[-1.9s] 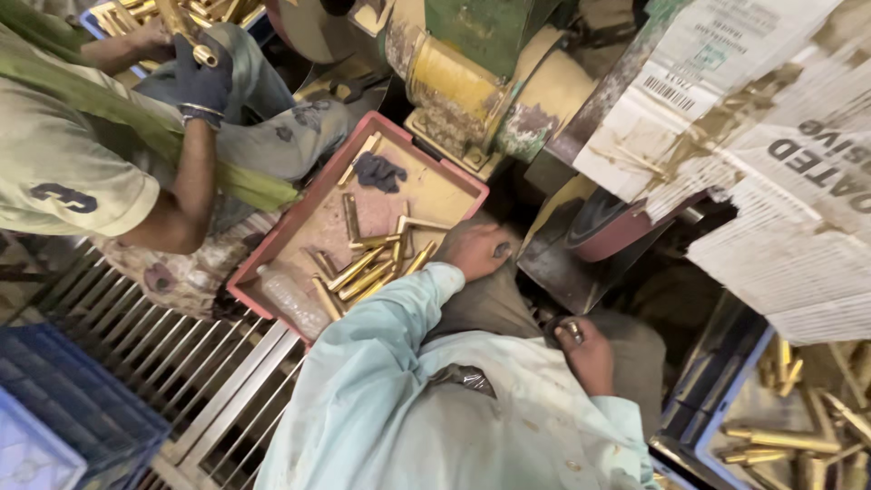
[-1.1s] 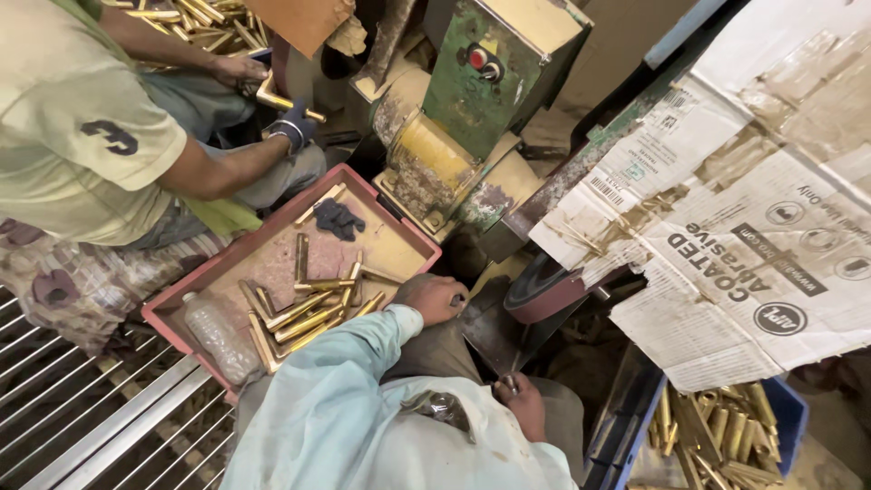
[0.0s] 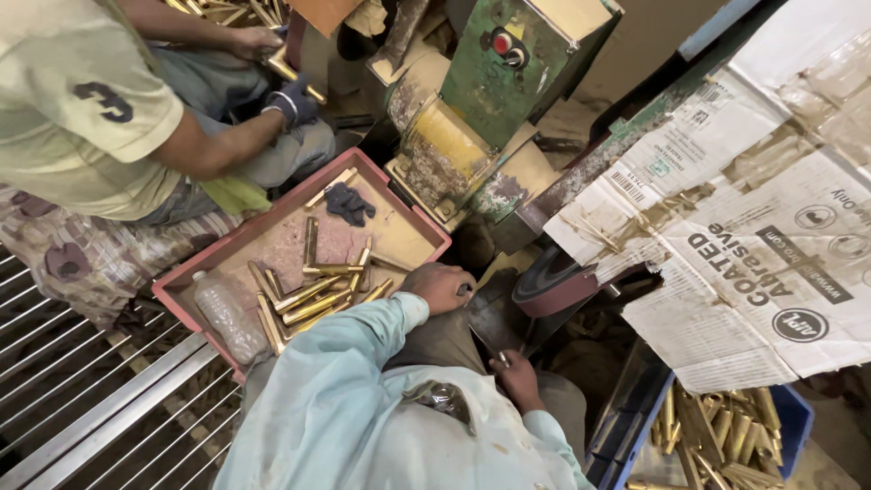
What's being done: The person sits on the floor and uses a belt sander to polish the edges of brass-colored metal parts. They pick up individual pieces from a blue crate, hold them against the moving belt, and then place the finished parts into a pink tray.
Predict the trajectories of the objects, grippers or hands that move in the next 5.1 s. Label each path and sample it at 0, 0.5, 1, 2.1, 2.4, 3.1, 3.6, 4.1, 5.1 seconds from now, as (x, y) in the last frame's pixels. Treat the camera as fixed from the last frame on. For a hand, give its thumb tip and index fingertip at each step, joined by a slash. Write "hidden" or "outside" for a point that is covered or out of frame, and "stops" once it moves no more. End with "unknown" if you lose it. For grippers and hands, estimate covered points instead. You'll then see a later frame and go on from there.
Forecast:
short steel rod tool: (502, 359) (502, 350) (509, 351) (505, 352) (505, 361) (500, 363) (502, 367) (484, 368) (591, 456)
small dark grip pad: (464, 289) (464, 285) (468, 283) (468, 290) (466, 297) (466, 298) (468, 297) (455, 290) (441, 248)
left hand: (469, 296)/(470, 289) (468, 294)/(472, 283) (473, 290)/(476, 281) (473, 294)/(478, 285) (470, 300)/(476, 292) (472, 302)/(475, 294) (475, 303)/(478, 295) (459, 295)/(461, 287) (448, 258)/(455, 251)
right hand: (489, 360)/(497, 361) (489, 350)/(495, 348) (496, 352)/(500, 351) (496, 360)/(494, 358) (493, 366)/(491, 365) (491, 368)/(491, 366) (493, 371)/(492, 369) (472, 368)/(478, 361) (583, 444)/(590, 448)

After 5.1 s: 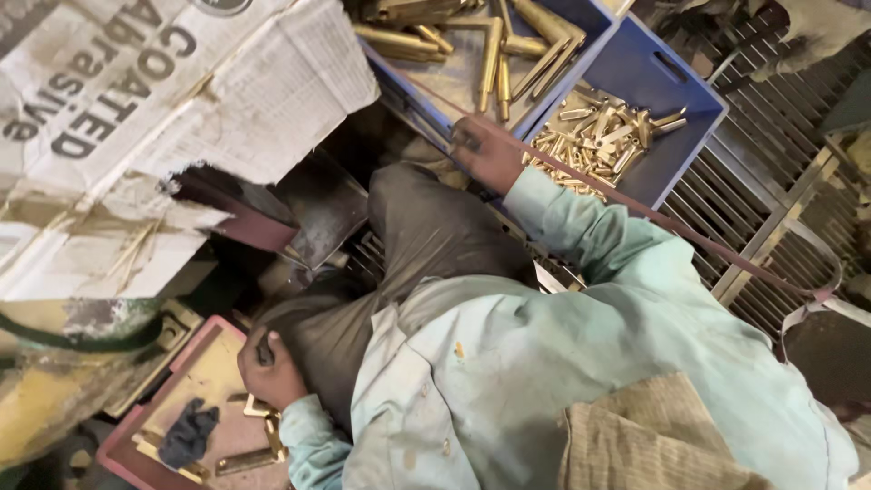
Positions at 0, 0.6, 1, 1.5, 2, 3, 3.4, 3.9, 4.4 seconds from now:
L-shaped brass handle: (539, 68) (539, 68) (539, 68) (512, 73) (474, 80) (415, 243) (387, 296) (336, 342) (334, 343)
short steel rod tool: (467, 139) hidden hidden hidden (482, 103) (420, 239) (411, 256) hidden hidden
small dark grip pad: (264, 351) (256, 368) (256, 373) (255, 369) (256, 361) (363, 318) (343, 326) (317, 358) (314, 359)
left hand: (273, 335)/(261, 329) (264, 351)/(254, 347) (263, 340)/(250, 336) (261, 325)/(235, 320) (276, 331)/(238, 323) (378, 327)/(374, 302) (322, 326)/(318, 289) (288, 346)/(284, 323) (284, 347)/(283, 326)
right hand: (455, 149)/(459, 138) (481, 59)/(493, 44) (480, 63)/(491, 52) (487, 97)/(485, 85) (467, 107)/(477, 94) (405, 263)/(393, 243) (398, 277)/(388, 265) (377, 305)/(364, 287) (376, 303)/(355, 295)

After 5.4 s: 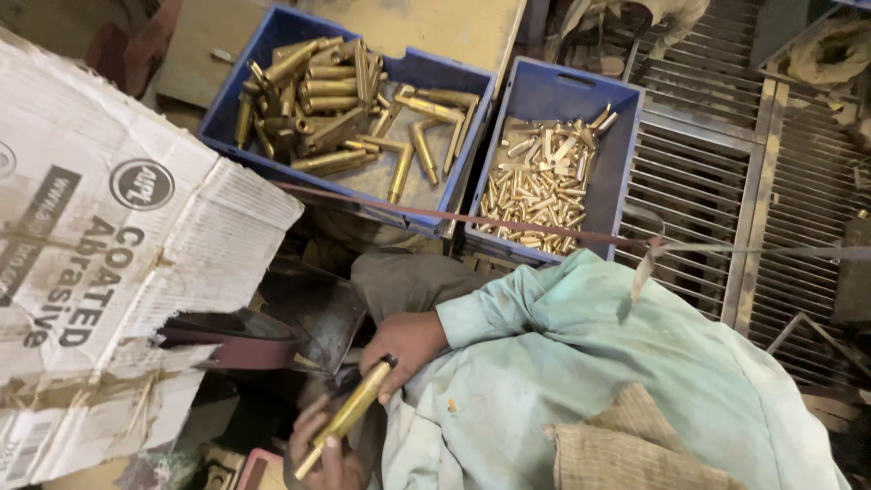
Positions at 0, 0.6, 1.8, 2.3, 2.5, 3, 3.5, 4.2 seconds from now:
L-shaped brass handle: (348, 412) (353, 421) (306, 378) (307, 379) (307, 378) (303, 379) (300, 378) (302, 430)
short steel rod tool: (388, 361) hidden (327, 325) (320, 327) (319, 323) (313, 323) (311, 323) (328, 362)
small dark grip pad: hidden hidden (315, 409) (320, 409) (320, 404) (316, 406) (316, 404) (316, 457)
left hand: (329, 432)/(323, 412) (350, 434)/(336, 421) (289, 402)/(289, 394) (289, 407)/(296, 402) (290, 403)/(295, 398) (286, 408)/(292, 400) (283, 405)/(292, 398) (300, 451)/(283, 449)
right hand: (389, 402)/(373, 382) (369, 381)/(368, 378) (329, 338)/(326, 330) (317, 337)/(318, 328) (315, 334)/(317, 325) (311, 335)/(311, 328) (308, 335)/(311, 327) (334, 371)/(316, 359)

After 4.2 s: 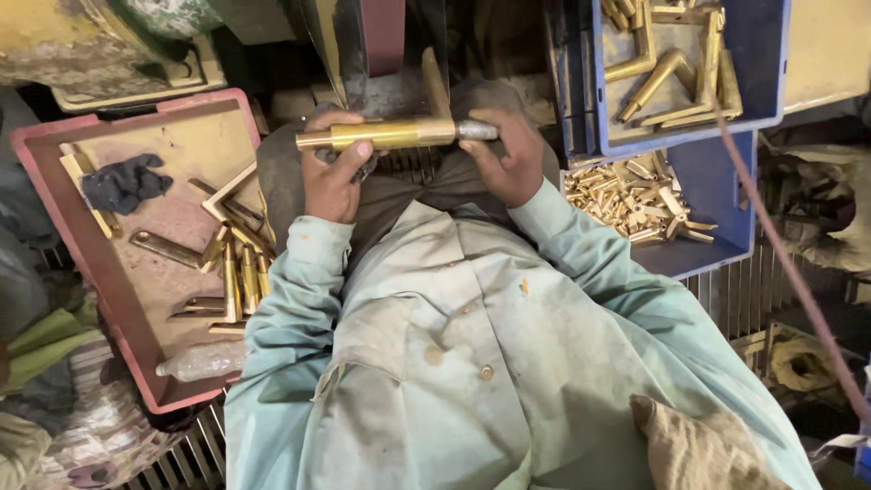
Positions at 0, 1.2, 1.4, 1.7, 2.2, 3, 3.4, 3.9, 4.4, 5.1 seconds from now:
L-shaped brass handle: (386, 133) (361, 96) (361, 96) (360, 96) (359, 88) (353, 92) (357, 86) (356, 85) stops
short steel rod tool: (476, 131) (425, 83) (426, 81) (424, 83) (424, 74) (417, 72) (424, 70) (410, 68) (413, 66) (417, 64)
small dark grip pad: (365, 163) (348, 128) (348, 127) (347, 127) (343, 123) (341, 126) (349, 122) (346, 120) stops
left hand: (368, 143)/(352, 120) (337, 89)/(333, 92) (336, 88)/(336, 94) (336, 91)/(332, 90) (338, 91)/(332, 76) (332, 85)/(333, 86) (338, 88)/(327, 75) (335, 81)/(330, 82) (332, 76)/(335, 84) (338, 88)/(321, 72)
right hand: (464, 141)/(478, 114) (413, 88)/(419, 86) (409, 85)/(411, 85) (411, 86)/(415, 81) (422, 84)/(421, 68) (408, 70)/(411, 69) (416, 77)/(421, 63) (407, 58)/(416, 71) (399, 58)/(409, 72) (415, 72)/(415, 51)

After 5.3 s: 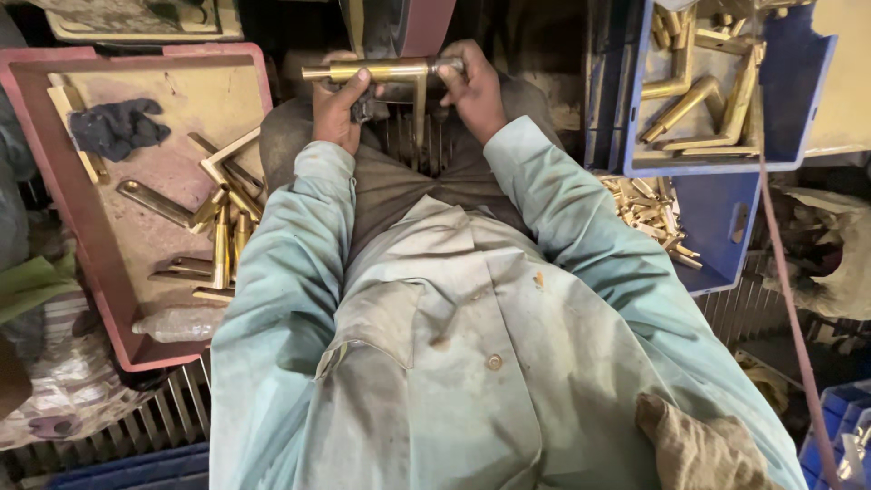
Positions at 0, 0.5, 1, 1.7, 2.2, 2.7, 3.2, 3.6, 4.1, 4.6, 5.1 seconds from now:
L-shaped brass handle: (378, 71) (378, 70) (378, 70) (398, 62) (392, 68) (385, 66) (382, 75) (381, 80) (350, 129) (197, 142) (217, 194)
short steel rod tool: (446, 64) (433, 63) (434, 63) (468, 65) (461, 68) (456, 64) (437, 73) (451, 104) (449, 187) (454, 159) (447, 169)
small dark grip pad: (363, 105) (363, 102) (359, 102) (377, 96) (378, 103) (366, 104) (367, 112) (367, 105) (315, 129) (193, 152) (168, 147)
left hand: (367, 72)/(352, 55) (357, 56)/(358, 63) (358, 63)/(360, 68) (375, 60)/(370, 47) (372, 60)/(367, 64) (364, 70)/(354, 49) (360, 66)/(356, 73) (344, 51)/(359, 64) (277, 57)/(330, 72) (144, 115)/(159, 99) (192, 138)/(152, 121)
right hand: (442, 66)/(443, 60) (439, 42)/(441, 55) (441, 53)/(443, 61) (457, 76)/(461, 62) (446, 66)/(450, 66) (448, 70)/(451, 56) (439, 62)/(442, 67) (453, 101)/(458, 99) (453, 176)/(434, 171) (467, 156)/(454, 157) (456, 162)/(443, 163)

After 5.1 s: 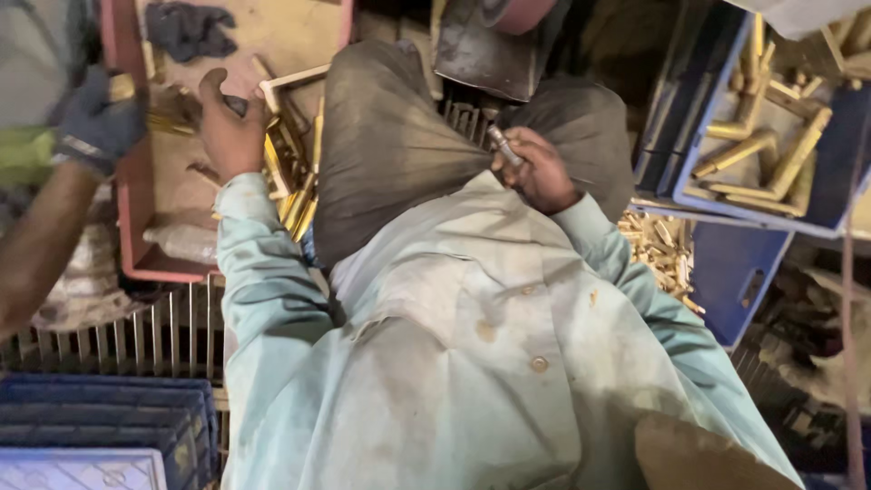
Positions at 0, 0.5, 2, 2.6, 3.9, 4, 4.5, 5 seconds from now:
L-shaped brass handle: (796, 157) (796, 157) (787, 121) outside (672, 75) (641, 66) (641, 79) (679, 80)
short steel rod tool: (505, 147) (547, 112) (682, 131) (694, 155) (526, 111) (515, 112) (522, 138) (529, 139)
small dark grip pad: (235, 106) (304, 71) hidden (420, 59) (468, 97) (446, 91) (449, 106) (484, 99)
left hand: (258, 99)/(223, 79) (324, 73)/(300, 26) (437, 62)/(437, 29) (432, 23)/outside (488, 70)/(470, 51) (455, 38)/(456, 42) (455, 55)/(453, 49) (496, 67)/(483, 36)
right hand: (516, 141)/(501, 141) (539, 123)/(541, 115) (664, 134)/(676, 123) (677, 144)/(685, 127) (517, 105)/(511, 88) (510, 115)/(501, 88) (499, 148)/(509, 97) (504, 142)/(507, 118)

